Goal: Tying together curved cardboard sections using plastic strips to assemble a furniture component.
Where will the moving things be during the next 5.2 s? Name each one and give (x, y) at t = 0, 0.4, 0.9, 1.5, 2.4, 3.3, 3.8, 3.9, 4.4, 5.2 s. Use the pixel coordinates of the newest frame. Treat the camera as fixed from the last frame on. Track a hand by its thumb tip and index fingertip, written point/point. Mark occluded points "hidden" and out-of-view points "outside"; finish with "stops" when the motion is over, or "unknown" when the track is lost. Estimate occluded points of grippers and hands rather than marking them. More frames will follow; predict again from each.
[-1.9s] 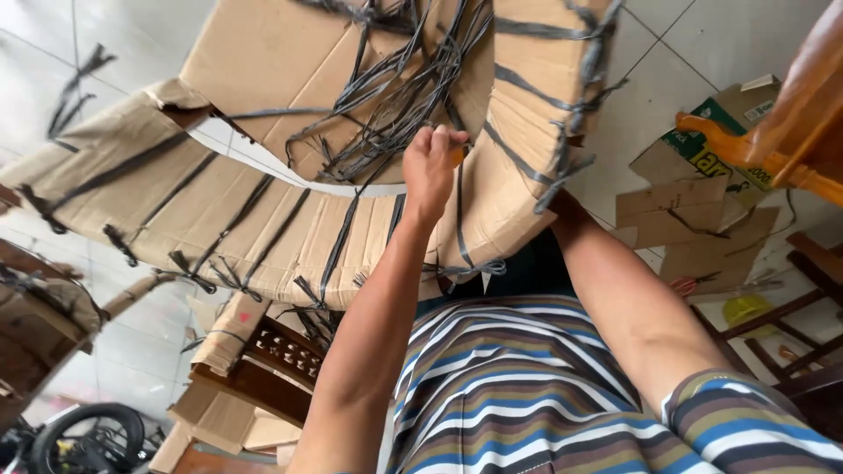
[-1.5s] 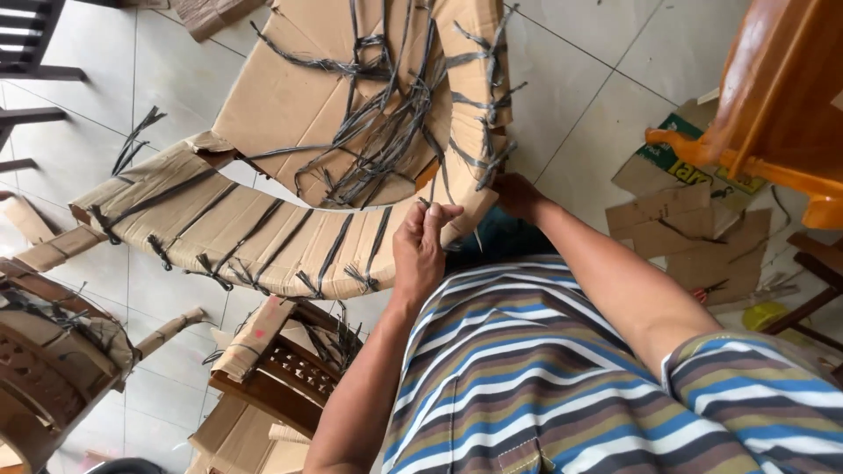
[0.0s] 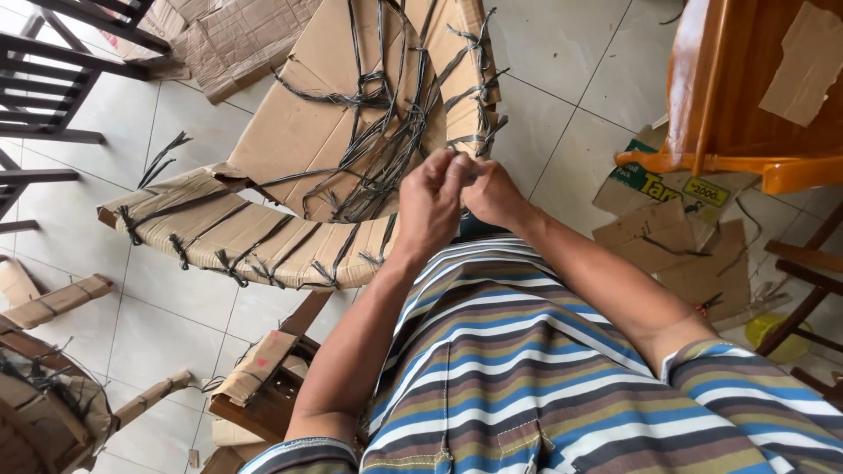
dark plastic strip: (466, 167) (464, 190) (478, 153) (483, 163) (469, 165) (471, 176) (469, 175) (467, 173) (470, 175) (491, 185)
left hand: (457, 152)/(469, 161) (452, 178)/(462, 152) (469, 169)/(471, 166) (485, 184)/(487, 186) (468, 160)/(466, 167) (471, 189)/(462, 181) (470, 189)/(459, 187) (472, 190)/(462, 183) (466, 190)/(457, 196) (469, 189)/(471, 194)
right hand: (454, 180)/(450, 170) (467, 173)/(468, 185) (499, 175)/(488, 162) (483, 160)/(480, 151) (472, 187)/(467, 175) (472, 178)/(466, 180) (473, 178)/(469, 179) (471, 177)/(467, 179) (475, 178)/(473, 180) (509, 188)/(510, 196)

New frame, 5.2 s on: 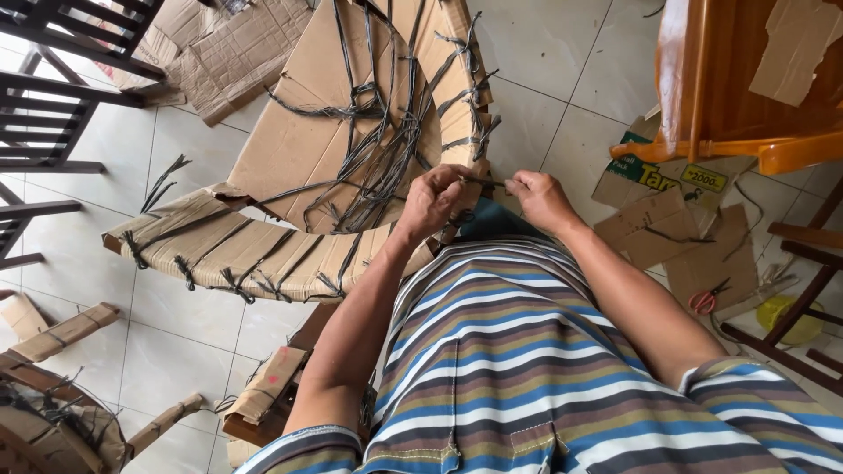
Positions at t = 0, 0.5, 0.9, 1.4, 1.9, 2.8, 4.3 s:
dark plastic strip: (487, 183) (480, 178) (501, 193) (511, 195) (474, 174) (445, 154) (463, 164)
left hand: (466, 188)/(467, 193) (461, 171)/(467, 180) (464, 172)/(474, 179) (476, 183)/(476, 178) (475, 183)/(478, 176) (467, 167)/(466, 171) (465, 189)/(463, 179)
right hand: (506, 185)/(507, 193) (489, 178)/(487, 189) (529, 200)/(527, 209) (543, 196)/(542, 215) (470, 175)/(480, 196) (477, 169)/(474, 168) (469, 177)/(465, 181)

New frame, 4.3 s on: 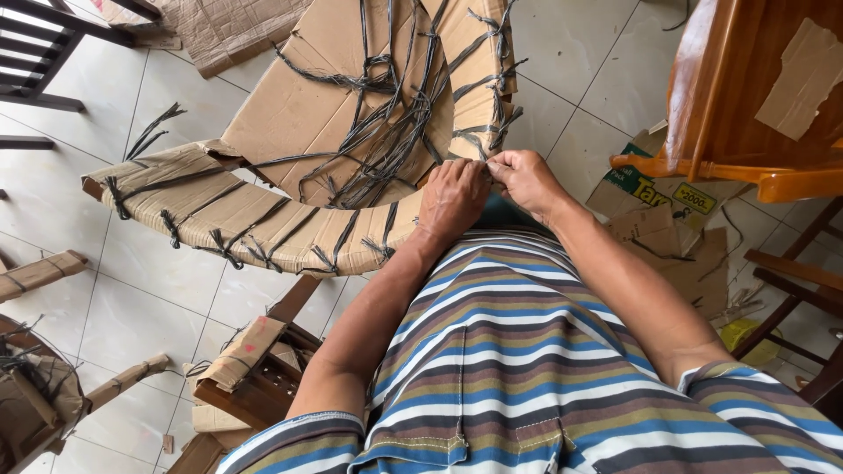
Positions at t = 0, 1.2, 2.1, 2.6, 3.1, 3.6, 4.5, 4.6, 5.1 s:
dark plastic strip: (479, 153) (452, 165) stops
dark plastic strip: hidden hidden hidden (383, 97) (399, 105) (314, 135) (360, 154) (347, 127) (342, 216)
left hand: (481, 179)/(481, 169) (439, 206)/(431, 206) (374, 210)/(378, 222) (365, 208)/(370, 221) (369, 209)/(372, 216) (375, 215)/(375, 222) (412, 186)/(429, 203) (421, 195)/(428, 199) (277, 236)/(309, 226)
right hand: (487, 167)/(481, 171) (547, 159)/(545, 162) (379, 45)/(381, 50) (402, 87)/(403, 93) (414, 101)/(419, 98) (342, 121)/(317, 127) (378, 157)/(363, 176) (373, 146)/(358, 158) (387, 193)/(401, 212)

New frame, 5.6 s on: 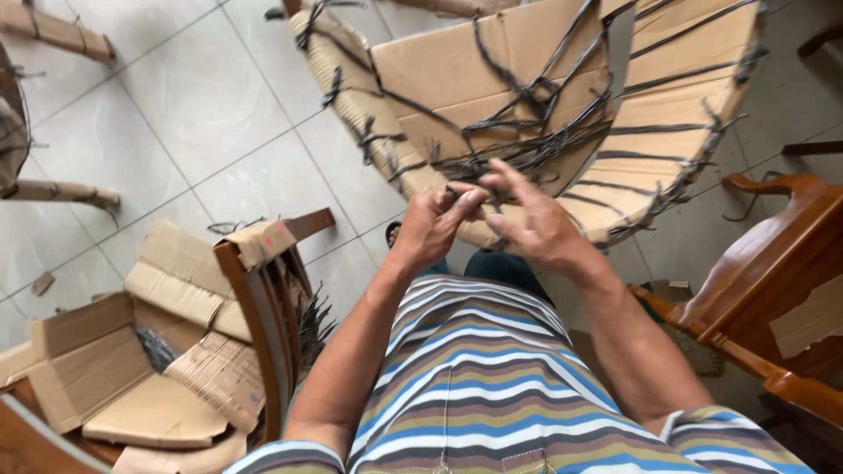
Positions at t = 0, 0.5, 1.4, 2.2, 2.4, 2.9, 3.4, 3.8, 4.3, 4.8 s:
dark plastic strip: (472, 195) (420, 215) (442, 95) (359, 138) (349, 125) (330, 121) (342, 95) (347, 101) (338, 91) (343, 94)
left hand: (481, 189)/(487, 197) (391, 202)/(393, 218) (327, 168)/(334, 168) (376, 134)/(387, 141) (320, 133)/(331, 134) (295, 119)/(309, 120) (317, 72)/(323, 96) (332, 81)/(344, 102) (332, 76)/(348, 93) (340, 84)/(348, 104)
right hand: (498, 215)/(499, 161) (453, 207)/(452, 221) (455, 94)/(455, 93) (386, 112)/(388, 120) (404, 100)/(410, 112) (410, 92)/(420, 100) (365, 98)/(372, 103) (359, 108)/(366, 111) (344, 105)/(355, 111) (340, 103)/(351, 112)

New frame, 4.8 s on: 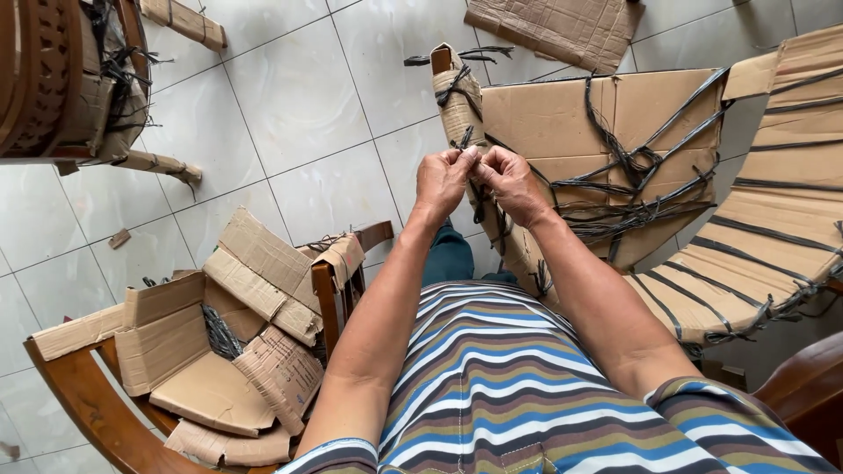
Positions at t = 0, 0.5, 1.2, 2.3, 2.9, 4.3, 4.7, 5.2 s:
dark plastic strip: (474, 155) (472, 178) (481, 167) (476, 162) (468, 170) (476, 170) (486, 167) (495, 161)
left hand: (478, 150)/(479, 166) (482, 192)/(461, 180) (478, 185)/(475, 177) (479, 166)/(484, 170) (466, 160)/(466, 165) (458, 181)/(458, 185) (469, 177)/(466, 180) (484, 160)/(487, 163)
right hand: (471, 164)/(479, 174) (473, 166)/(481, 174) (478, 168)/(486, 176) (481, 162)/(483, 156) (478, 176)/(479, 178) (484, 170)/(484, 172) (504, 168)/(504, 174) (514, 160)/(516, 170)

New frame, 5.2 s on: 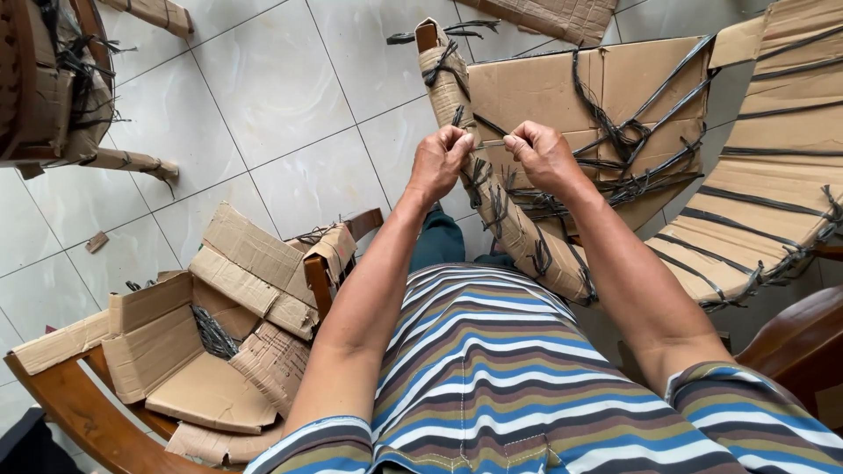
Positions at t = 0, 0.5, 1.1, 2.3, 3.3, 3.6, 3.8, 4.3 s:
dark plastic strip: (486, 142) (473, 135) (464, 136) (467, 149) (470, 154) (471, 153) (467, 157) (470, 166)
left hand: (475, 142)/(478, 145) (478, 149)/(477, 148) (467, 137)/(464, 133) (460, 153)/(460, 124) (469, 153)/(465, 154) (461, 157)/(457, 164) (457, 162)/(454, 164) (468, 126)/(417, 118)
right hand: (506, 141)/(508, 150) (494, 117)/(483, 119) (472, 144)/(472, 140) (472, 147)/(468, 147) (470, 147)/(468, 151) (478, 144)/(476, 145) (486, 149)/(485, 151) (605, 183)/(601, 179)

